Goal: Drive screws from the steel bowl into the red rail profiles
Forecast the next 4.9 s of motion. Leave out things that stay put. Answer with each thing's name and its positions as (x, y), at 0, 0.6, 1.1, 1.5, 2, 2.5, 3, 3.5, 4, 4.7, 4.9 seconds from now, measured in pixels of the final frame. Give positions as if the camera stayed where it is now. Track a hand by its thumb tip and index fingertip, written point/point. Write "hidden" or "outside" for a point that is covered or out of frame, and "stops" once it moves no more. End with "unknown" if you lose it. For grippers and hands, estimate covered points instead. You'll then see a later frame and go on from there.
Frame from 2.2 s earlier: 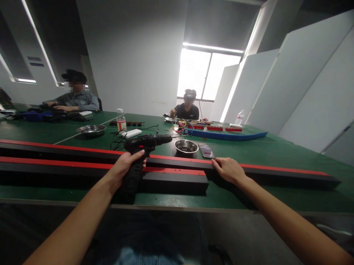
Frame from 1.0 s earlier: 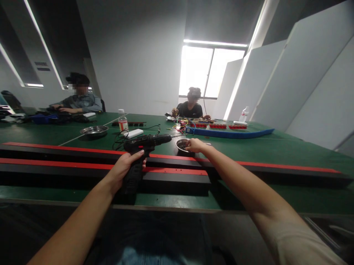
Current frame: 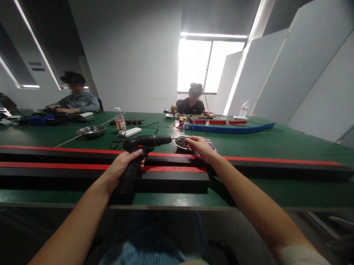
black cordless drill: (138, 153) (139, 155) (139, 155) (139, 154) (139, 154) (139, 154) (146, 144) (166, 130) (192, 116) stops
small dark screw: (185, 138) (186, 140) (186, 140) (187, 140) (186, 140) (186, 141) (191, 154) (194, 156) (193, 157) (193, 158) hidden
left hand: (143, 152)/(145, 157) (144, 154)/(145, 158) (144, 154)/(145, 159) (144, 153)/(145, 159) (145, 153)/(145, 158) (146, 154)/(145, 158) (155, 149)/(148, 154) (170, 137)/(162, 138) (185, 125)/(187, 115) (185, 123)/(185, 119) (184, 129)/(183, 120)
right hand: (185, 140)/(184, 143) (188, 140)/(189, 142) (188, 140)/(188, 143) (189, 140)/(188, 144) (187, 140)/(188, 145) (187, 140)/(188, 145) (196, 137)/(196, 140) (193, 137)/(194, 142) (191, 147)/(192, 149) stops

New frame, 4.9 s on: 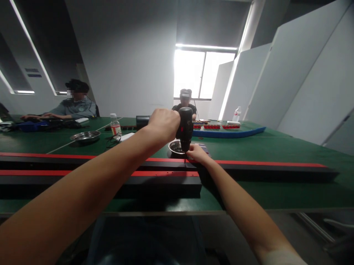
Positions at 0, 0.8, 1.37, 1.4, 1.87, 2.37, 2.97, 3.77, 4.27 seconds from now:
black cordless drill: (181, 124) (133, 158) (124, 158) (124, 158) (128, 161) stops
left hand: (176, 134)/(175, 126) (140, 155)/(139, 163) (130, 155)/(132, 161) (130, 155)/(132, 161) (135, 157)/(136, 162) (135, 159)/(135, 163) stops
right hand: (183, 153)/(183, 153) (187, 157)/(187, 162) (202, 158)/(203, 164) (203, 158)/(204, 164) (191, 146)/(193, 149) (180, 153)/(179, 151) (176, 147)/(178, 146) (181, 141)/(180, 146) (180, 145)/(179, 147)

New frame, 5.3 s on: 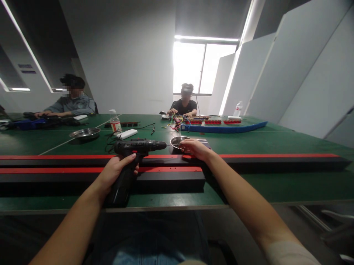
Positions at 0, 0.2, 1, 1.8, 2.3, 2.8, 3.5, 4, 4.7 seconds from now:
black cordless drill: (131, 157) (131, 157) (131, 157) (131, 157) (131, 141) (139, 133) (166, 118) (169, 117) (164, 119)
small dark screw: (179, 144) (179, 144) (179, 144) (179, 144) (172, 157) (173, 156) (173, 160) (172, 163) hidden
left hand: (136, 155)/(138, 162) (137, 155)/(138, 162) (137, 155)/(138, 162) (137, 157)/(137, 161) (138, 149)/(134, 150) (144, 136)/(142, 131) (172, 124)/(162, 115) (164, 123)/(163, 114) (158, 129)/(156, 119)

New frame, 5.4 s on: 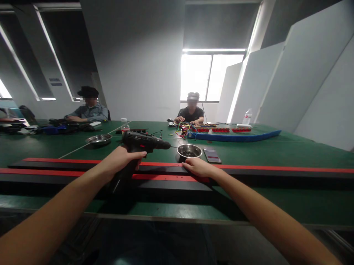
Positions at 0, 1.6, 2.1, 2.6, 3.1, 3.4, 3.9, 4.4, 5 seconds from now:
black cordless drill: (134, 149) (137, 156) (140, 160) (142, 162) stops
long red and black rail profile: (170, 169) (193, 170) stops
left hand: (149, 154)/(142, 159) (144, 158)/(144, 162) (147, 161)/(147, 165) (147, 161)/(148, 167) (147, 162)/(148, 167) (145, 163)/(148, 165) stops
right hand: (181, 165)/(186, 170) (187, 157)/(182, 154) (187, 152)/(189, 154) (187, 150)/(189, 155) (187, 152)/(188, 155) (188, 152)/(188, 153) (189, 150)/(190, 150) stops

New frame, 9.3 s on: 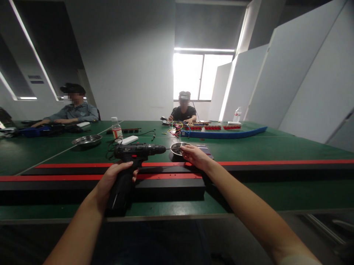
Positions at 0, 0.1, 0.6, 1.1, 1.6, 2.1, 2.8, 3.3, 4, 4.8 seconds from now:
black cordless drill: (131, 163) (130, 163) (131, 162) (128, 153) (134, 144) (151, 136) (171, 126) (167, 127) (129, 147) (124, 154)
small dark screw: (180, 149) (180, 148) (180, 148) (178, 153) (174, 164) (174, 165) (174, 167) hidden hidden hidden
left hand: (135, 164)/(138, 165) (135, 164)/(138, 165) (135, 164)/(138, 166) (135, 155)/(133, 162) (143, 151)/(141, 153) unknown
right hand: (181, 148)/(182, 149) (181, 148)/(181, 150) (180, 147)/(181, 150) (180, 147)/(182, 151) (178, 149)/(178, 152) (178, 150)/(180, 153) (177, 150)/(179, 153) (177, 150)/(177, 152) (181, 151)/(181, 153) (173, 165)/(175, 169)

